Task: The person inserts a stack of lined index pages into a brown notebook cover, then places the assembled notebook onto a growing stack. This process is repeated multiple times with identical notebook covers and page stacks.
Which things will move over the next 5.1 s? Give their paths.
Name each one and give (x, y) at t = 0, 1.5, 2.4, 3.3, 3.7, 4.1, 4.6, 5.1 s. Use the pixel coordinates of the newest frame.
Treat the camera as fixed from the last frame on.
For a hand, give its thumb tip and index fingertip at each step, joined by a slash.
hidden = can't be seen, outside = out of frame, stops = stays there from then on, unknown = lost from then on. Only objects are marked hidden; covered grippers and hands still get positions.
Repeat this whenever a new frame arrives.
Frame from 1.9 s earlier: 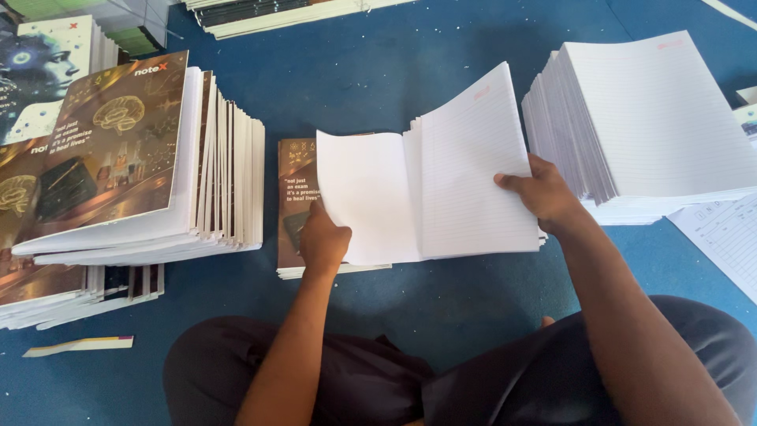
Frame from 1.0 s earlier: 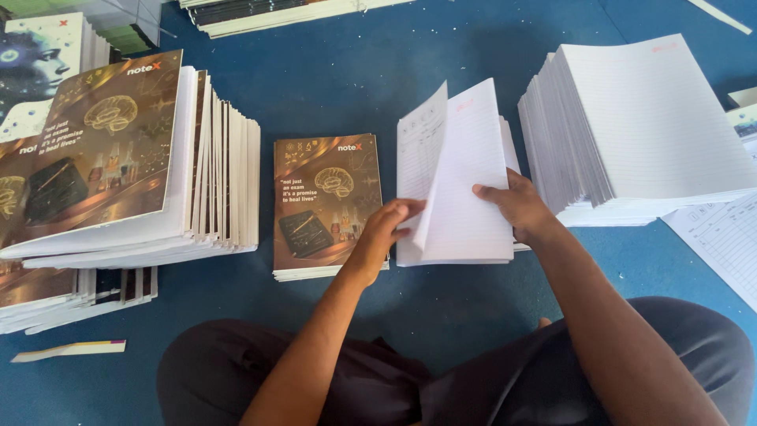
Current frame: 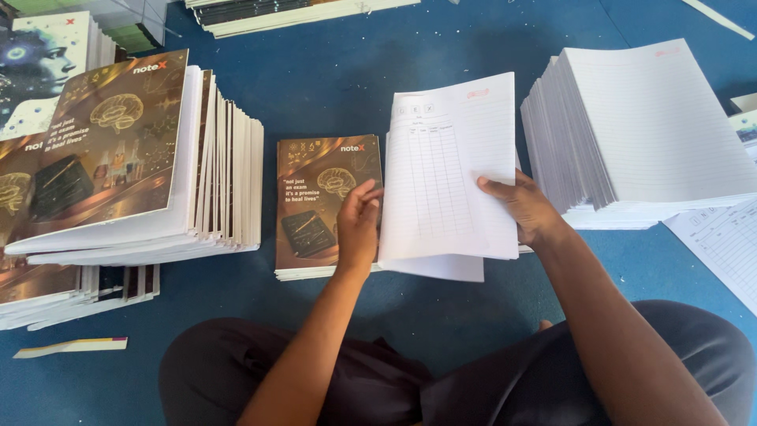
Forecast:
folded white index sheet: (433, 178) (415, 181) (414, 182) (428, 190) (423, 193) (417, 187) stops
bundle of lined pages: (487, 160) (475, 165) (477, 166) (482, 175) (482, 175) hidden hidden hidden
left hand: (378, 200)/(375, 181) (365, 191)/(384, 190) (360, 188)/(379, 187) (375, 198)/(385, 194) (381, 201)/(388, 194) (379, 193)/(388, 188) (380, 192)/(391, 184) (371, 192)/(379, 186)
right hand: (474, 183)/(484, 164) (458, 189)/(460, 172) (455, 195)/(456, 178) (457, 206)/(462, 181) (444, 213)/(453, 183) (445, 211)/(449, 188) (447, 194)/(436, 196) (441, 205)/(447, 191)

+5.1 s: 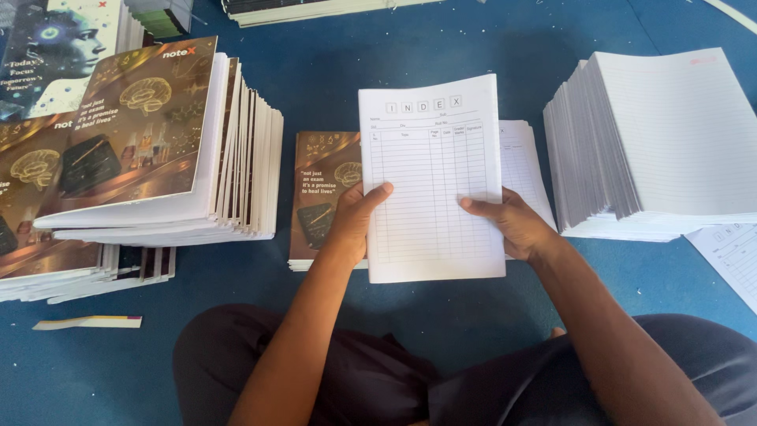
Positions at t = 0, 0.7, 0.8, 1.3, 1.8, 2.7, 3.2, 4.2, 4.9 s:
folded white index sheet: (432, 180) (475, 163) (475, 164) (489, 157) (506, 155) (473, 179) (468, 179) (477, 172) (446, 99)
brown noteX notebook cover: (328, 193) (328, 193) (328, 193) (340, 207) (337, 199) (348, 206) (366, 195) (395, 217) (404, 213)
left hand: (389, 187)/(397, 181) (366, 276)/(364, 225) (357, 265)/(364, 236) (357, 241)/(358, 228) (358, 237)/(344, 233) (391, 243)/(369, 238) (360, 218)/(334, 199) (347, 199)/(347, 177) (356, 199)/(356, 174)
right hand: (459, 203)/(464, 190) (495, 185)/(499, 171) (495, 184)/(499, 171) (504, 180)/(511, 164) (517, 174)/(522, 162) (482, 198)/(486, 189) (469, 201)/(473, 190) (458, 210)/(455, 197) (456, 216)/(453, 201)

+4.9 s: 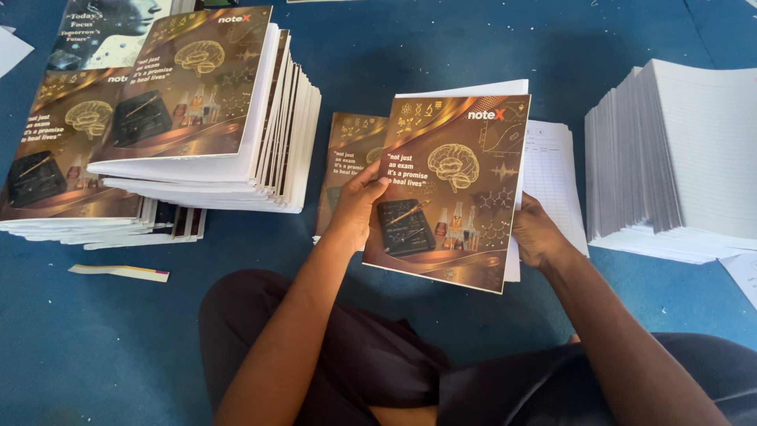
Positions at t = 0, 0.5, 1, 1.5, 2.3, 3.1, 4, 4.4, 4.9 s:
brown noteX notebook cover: (450, 192) (451, 188) (456, 180) (457, 175) (440, 174) (398, 86) (175, 78) (190, 92) (189, 95)
left hand: (388, 182)/(390, 158) (390, 181)/(392, 157) (395, 180)/(397, 158) (397, 179)/(398, 161) (384, 173)/(389, 167) (353, 158)/(364, 156) (333, 173)/(365, 162) (356, 160)/(379, 157) (362, 159)/(380, 160)
right hand: (486, 209)/(483, 195) (485, 212)/(482, 198) (487, 216)/(482, 202) (498, 209)/(488, 204) (502, 184)/(491, 175) (461, 133)/(457, 104) (219, 98)/(223, 83) (231, 111)/(242, 97) (240, 118)/(263, 104)

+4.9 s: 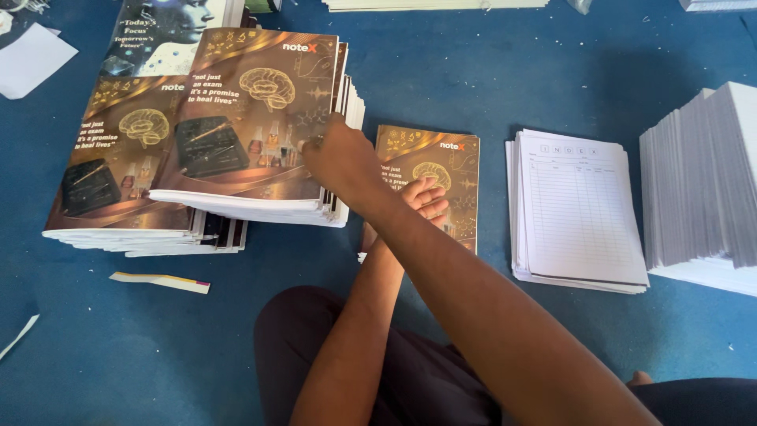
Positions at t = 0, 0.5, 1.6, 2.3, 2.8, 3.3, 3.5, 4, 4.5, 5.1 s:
folded white index sheet: (580, 208) (580, 208) (580, 208) (591, 206) (559, 207) (559, 211) (553, 212) (554, 209) (560, 212) (583, 213)
left hand: (418, 181)/(432, 181) (416, 181)/(425, 185) (470, 214)/(473, 217) (482, 230)/(486, 227) (483, 220)/(481, 221) (472, 215)/(450, 205) (460, 226)/(442, 204) (441, 217)/(422, 195) (432, 205)/(435, 206) (432, 208)/(438, 214)
right hand: (308, 143)/(328, 127) (348, 121)/(365, 120) (580, 264)/(638, 262) (577, 275)/(602, 266) (525, 265)/(539, 232) (552, 241)/(555, 223) (546, 243)/(571, 222) (546, 240)/(567, 219) (654, 203)/(663, 177) outside

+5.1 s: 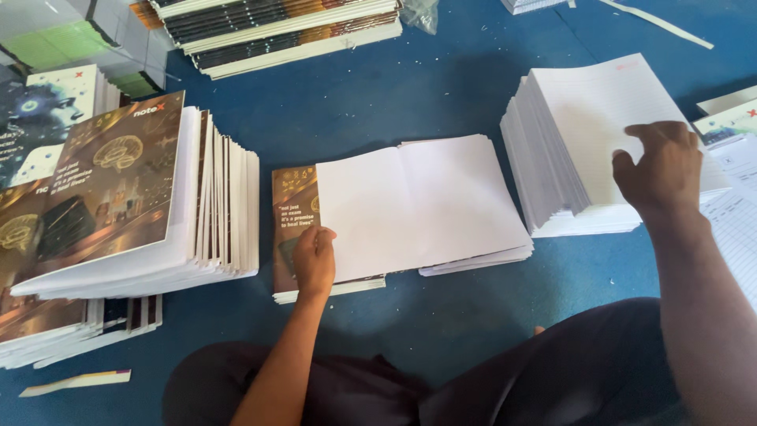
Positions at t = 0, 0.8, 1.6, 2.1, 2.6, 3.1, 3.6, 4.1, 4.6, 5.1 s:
folded white index sheet: (412, 208) (415, 204) (407, 206) (407, 206) (407, 206) (407, 206) (407, 206) (407, 206) (403, 210) (393, 211)
bundle of lined pages: (615, 128) (613, 131) (515, 126) (467, 135) (454, 114) (469, 156) (461, 156) (487, 158) (483, 171) (473, 180)
left hand: (323, 232)/(332, 236) (325, 234)/(334, 235) (352, 227)/(358, 226) (497, 148)/(474, 175) (469, 138)/(458, 157) (444, 114)/(455, 123) (404, 162)/(410, 171) (407, 254)/(413, 275) (395, 256)/(398, 263) (372, 247)/(370, 255)
right hand: (620, 154)/(630, 136) (643, 168)/(691, 153) (557, 150)/(559, 136) (504, 179)/(504, 159) (472, 202)/(473, 164) (515, 142)/(485, 177) (492, 176)/(497, 158) (514, 177)/(521, 156) (508, 183)/(515, 165) (500, 191)/(512, 170)

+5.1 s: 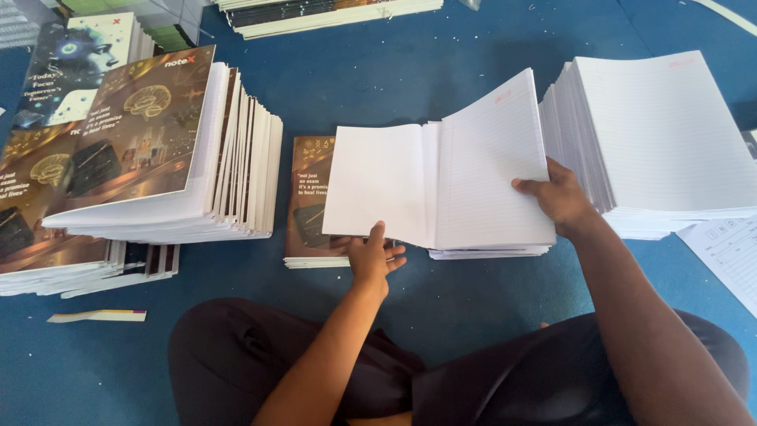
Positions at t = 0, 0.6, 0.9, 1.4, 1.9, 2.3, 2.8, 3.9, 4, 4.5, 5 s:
folded white index sheet: (405, 185) (414, 164) (435, 175) (423, 178) (410, 182) (401, 189) (394, 193) (376, 196) (376, 196) (391, 189) (384, 194)
bundle of lined pages: (492, 168) (478, 171) (497, 158) (488, 162) (480, 161) (477, 166) (475, 164) (470, 169) (470, 169) (483, 168) (479, 174)
left hand: (381, 225)/(378, 233) (416, 230)/(419, 225) (406, 242)/(425, 225) (407, 220)/(401, 204) (378, 203)/(375, 191) (379, 200)/(383, 189) (372, 198)/(380, 184) (362, 192)/(371, 180) (362, 192)/(371, 179) (363, 191)/(375, 184) (369, 190)/(381, 185)
right hand: (518, 183)/(534, 163) (493, 190)/(501, 173) (489, 185)/(490, 167) (481, 188)/(488, 172) (475, 190)/(484, 171) (468, 193)/(478, 172) (459, 196)/(463, 177) (452, 205)/(461, 183) (452, 205)/(462, 183) (455, 207)/(469, 181) (448, 215)/(460, 189)

